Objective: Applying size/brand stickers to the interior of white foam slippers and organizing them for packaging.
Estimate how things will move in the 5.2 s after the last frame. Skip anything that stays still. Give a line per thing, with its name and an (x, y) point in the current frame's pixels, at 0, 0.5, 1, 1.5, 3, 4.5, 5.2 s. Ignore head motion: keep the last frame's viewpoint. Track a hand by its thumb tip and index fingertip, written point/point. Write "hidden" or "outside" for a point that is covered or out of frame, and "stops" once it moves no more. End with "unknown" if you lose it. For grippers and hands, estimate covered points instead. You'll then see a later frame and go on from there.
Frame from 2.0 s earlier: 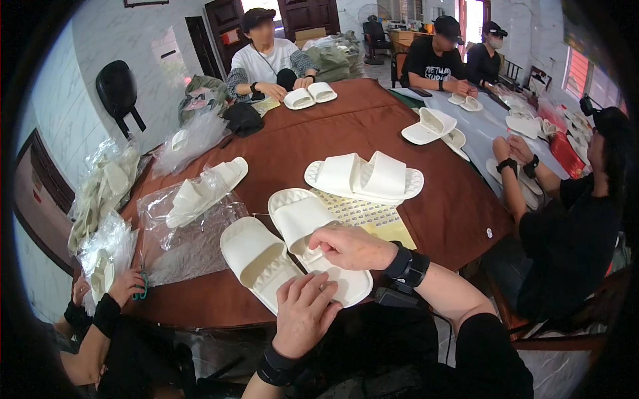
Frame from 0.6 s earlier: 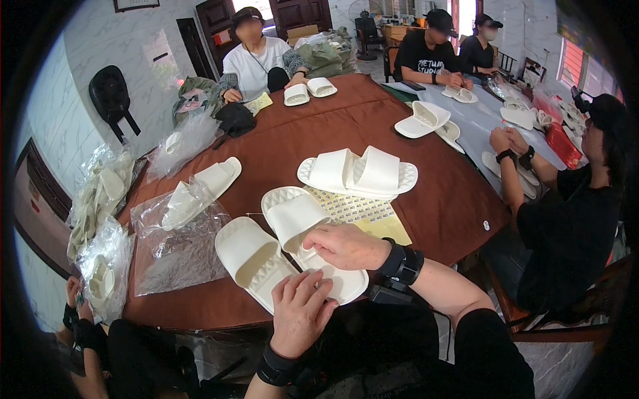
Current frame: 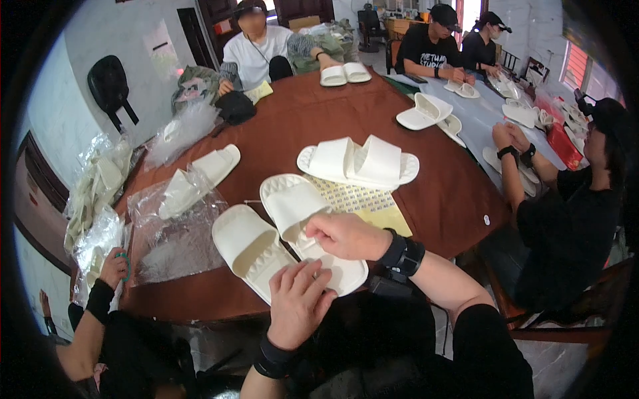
white foam slipper: (304, 225) (310, 227) (308, 226) (308, 226) (318, 229) (317, 223) (302, 162)
white foam slipper: (253, 249) (254, 252) (253, 252) (255, 252) (257, 252) (265, 263) (244, 259)
left hand: (330, 294)/(327, 274) (331, 295)/(328, 274) (333, 294)/(329, 275) (333, 294)/(329, 273) (334, 294)/(329, 273) (226, 287)/(224, 276) (230, 287)/(226, 277)
right hand: (319, 236)/(313, 232) (334, 240)/(323, 236) (330, 242)/(323, 239) (331, 243)/(323, 233) (361, 261)/(347, 251) (352, 262)/(332, 249) (351, 172)/(333, 147)

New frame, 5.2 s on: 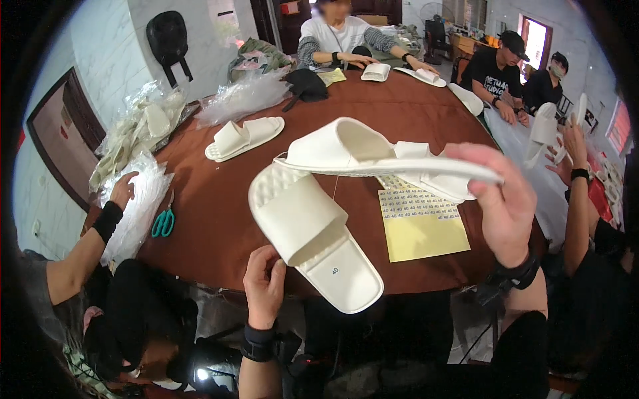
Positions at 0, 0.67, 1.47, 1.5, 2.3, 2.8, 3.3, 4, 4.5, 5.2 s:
white foam slipper: (374, 155) (501, 71) (505, 141) stops
white foam slipper: (313, 237) (471, 86) (521, 164) stops
white foam slipper: (232, 143) (232, 143) (232, 143) (232, 143) (231, 144) (254, 152) (313, 179) (338, 225) (334, 226) (321, 241)
white foam slipper: (259, 132) (259, 132) (259, 132) (259, 132) (261, 133) (281, 134) (371, 166) (429, 247) (444, 246) (463, 230)
left hand: (278, 263)/(277, 252) (269, 259)/(270, 251) (236, 177)/(234, 166) (233, 168)/(230, 157) (239, 153)/(240, 149) (253, 159)/(249, 154) (299, 203)/(303, 193) (330, 267)/(340, 251) (331, 269)/(335, 253) (281, 264)/(296, 251)
right hand: (465, 177)/(455, 150) (532, 113)/(532, 97) (482, 192)/(477, 182) (483, 193)/(479, 180) (488, 202)/(484, 186) (483, 200)/(480, 184) (484, 185)/(483, 180) (434, 233)/(418, 234) (442, 234)/(425, 216) (484, 197)/(474, 179)

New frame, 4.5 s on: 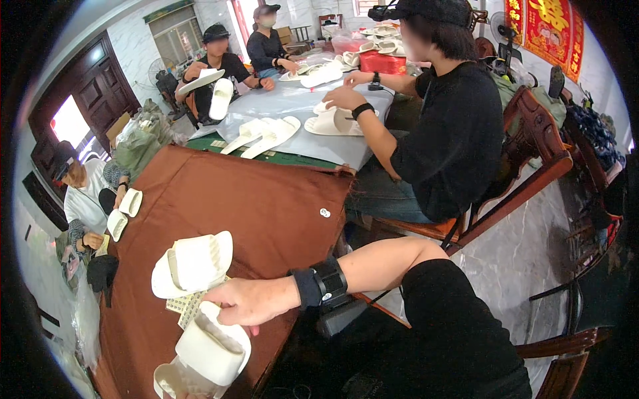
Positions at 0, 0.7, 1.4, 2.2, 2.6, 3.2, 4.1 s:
white foam slipper: (178, 383) (198, 384) (178, 385) stops
white foam slipper: (214, 345) (217, 313) (219, 322) (191, 355) stops
left hand: outside/(198, 394) outside outside/(212, 393) (248, 383)/(219, 372) stops
right hand: (222, 317)/(204, 316) (214, 257)/(198, 249) (154, 279)/(154, 279) (167, 305)/(161, 305) (254, 347)/(232, 338) (229, 301)/(221, 296) (229, 291)/(219, 290)

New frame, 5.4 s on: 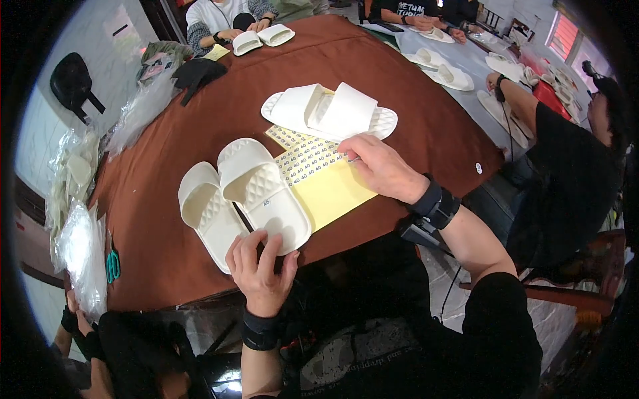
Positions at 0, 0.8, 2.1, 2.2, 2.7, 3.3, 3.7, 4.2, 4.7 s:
white foam slipper: (213, 214) (210, 215) (208, 217) (206, 210) (224, 195) (224, 196) (223, 191) (217, 207) (215, 218)
small size 40 sticker: (345, 157) (351, 143) hidden hidden hidden hidden hidden hidden (229, 217)
left hand: (289, 254)/(276, 240) (289, 250)/(275, 239) (283, 239)/(266, 228) (249, 229)/(232, 220) (247, 215)/(231, 207) (248, 213)/(234, 212) (247, 208)/(236, 207) (233, 230)/(225, 223) (221, 238)/(213, 230)
right hand: (354, 158)/(345, 150) (356, 149)/(351, 139) (315, 132)/(303, 124) (280, 145)/(265, 136) (244, 167)/(224, 160) (248, 172)/(232, 164) (249, 166)/(231, 161) (231, 191)/(210, 184) (229, 205)/(216, 204)

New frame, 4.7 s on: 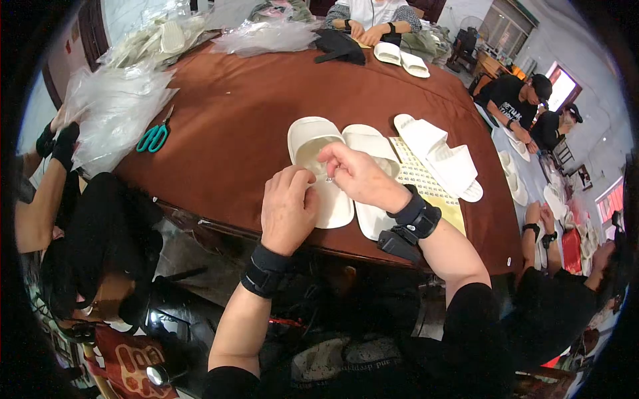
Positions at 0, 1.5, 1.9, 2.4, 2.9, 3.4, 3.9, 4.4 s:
white foam slipper: (318, 172) (319, 171) (319, 170) (318, 170) (330, 159) (330, 158) (329, 161) (321, 172)
left hand: (308, 191)/(310, 180) (305, 191)/(312, 187) (306, 189)/(312, 185) (308, 190)/(313, 186) (329, 187)/(326, 181) (329, 184)/(328, 178) (324, 190)/(326, 185) (304, 192)/(311, 181)
right hand: (339, 170)/(324, 161) (340, 172)/(323, 163) (341, 171)/(327, 164) (342, 168)/(333, 165) (360, 161)/(349, 159) (359, 154)/(346, 147) (359, 160)/(349, 162) (389, 143)/(380, 140)

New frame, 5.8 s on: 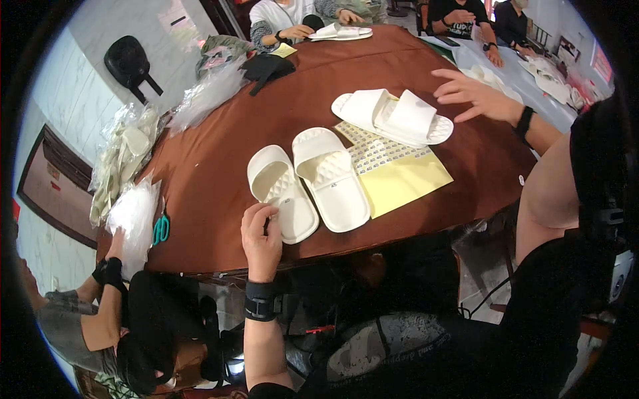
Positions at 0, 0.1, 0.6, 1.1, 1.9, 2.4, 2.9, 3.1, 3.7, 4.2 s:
white foam slipper: (282, 194) (282, 194) (282, 194) (282, 194) (285, 193) (280, 195) (266, 183) (260, 169) (241, 160) (245, 152)
white foam slipper: (330, 180) (330, 180) (330, 180) (330, 180) (332, 179) (329, 182) (354, 117) (333, 105) (312, 129) (314, 159)
small size 40 sticker: (286, 201) (286, 201) (286, 201) (286, 201) (291, 199) (279, 203) (283, 184) (279, 167) hidden hidden
left hand: (273, 218)/(273, 210) (271, 219)/(272, 211) (267, 222)/(271, 211) (269, 221)/(271, 211) (261, 204)/(250, 187) (257, 187)/(250, 164) (244, 194)/(218, 166) (244, 192)/(208, 168) (246, 185)/(198, 165) (261, 183)/(210, 161)
right hand: (462, 99)/(438, 83) (449, 113)/(423, 94) (443, 132)/(423, 131) (486, 114)/(469, 107) (317, 154)/(307, 135) (302, 159)/(296, 135) (358, 81)/(343, 62) (373, 74)/(356, 65) (358, 118)/(348, 108) (344, 174)/(316, 149)

